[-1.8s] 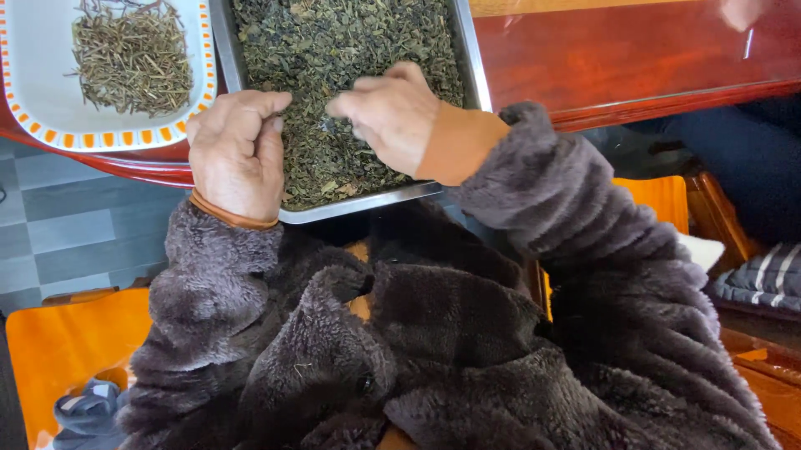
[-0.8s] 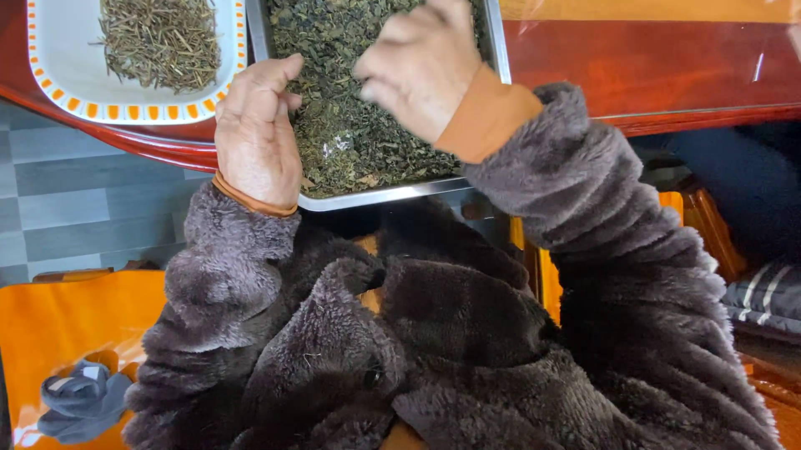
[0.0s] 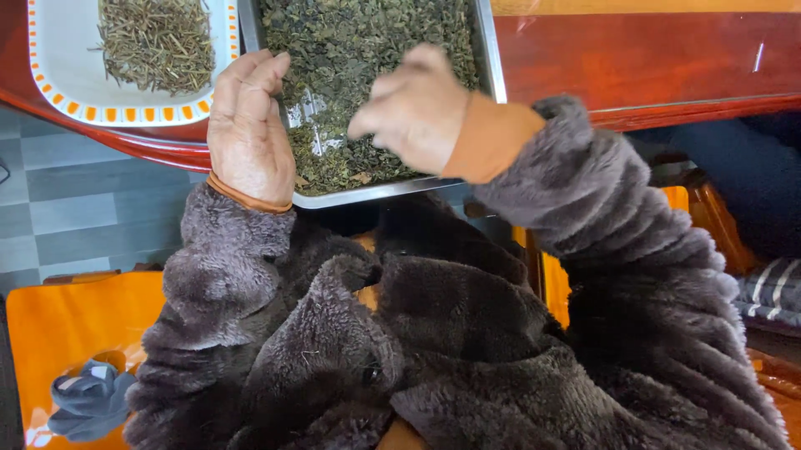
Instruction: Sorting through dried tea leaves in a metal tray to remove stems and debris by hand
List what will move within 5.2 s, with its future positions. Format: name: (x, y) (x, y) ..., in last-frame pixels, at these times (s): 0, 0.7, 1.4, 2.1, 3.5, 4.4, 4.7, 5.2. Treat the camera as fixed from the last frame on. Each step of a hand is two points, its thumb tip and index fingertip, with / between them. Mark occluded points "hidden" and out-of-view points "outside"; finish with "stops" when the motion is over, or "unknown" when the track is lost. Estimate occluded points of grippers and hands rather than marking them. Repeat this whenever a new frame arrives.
left hand: (283, 92)/(290, 63) (283, 87)/(291, 66) (270, 101)/(288, 62) (350, 103)/(356, 97) (337, 107)/(338, 106) (340, 118)/(346, 111) (339, 119)/(348, 111) (339, 117)/(352, 116)
right hand: (368, 148)/(347, 143) (424, 157)/(402, 156) (347, 66)/(354, 59) (386, 72)/(382, 81) (478, 121)/(442, 128) (498, 136)/(488, 142) (487, 93)/(489, 118) (456, 96)/(448, 100)

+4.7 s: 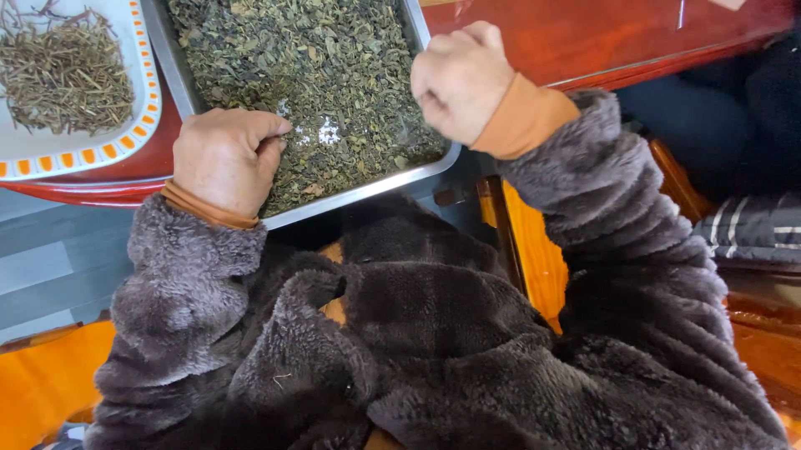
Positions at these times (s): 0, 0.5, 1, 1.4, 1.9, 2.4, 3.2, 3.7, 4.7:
thin dried tea stem: hidden hidden (362, 110) (342, 124) (337, 132) hidden hidden (243, 134) (254, 125)
left hand: (279, 136)/(287, 126) (278, 133)/(291, 130) (282, 131)/(293, 114) (292, 127)/(310, 117) (327, 123)/(344, 127) (312, 126)/(317, 127) (147, 74)/(158, 84) (262, 124)/(265, 118) (269, 118)/(269, 110)
right hand: (424, 89)/(431, 113) (395, 95)/(389, 100) (366, 107)/(367, 117) (350, 121)/(343, 120) (342, 130)/(341, 140) (343, 129)/(341, 135) (373, 50)/(341, 43) (401, 53)/(397, 84) (381, 76)/(378, 81)

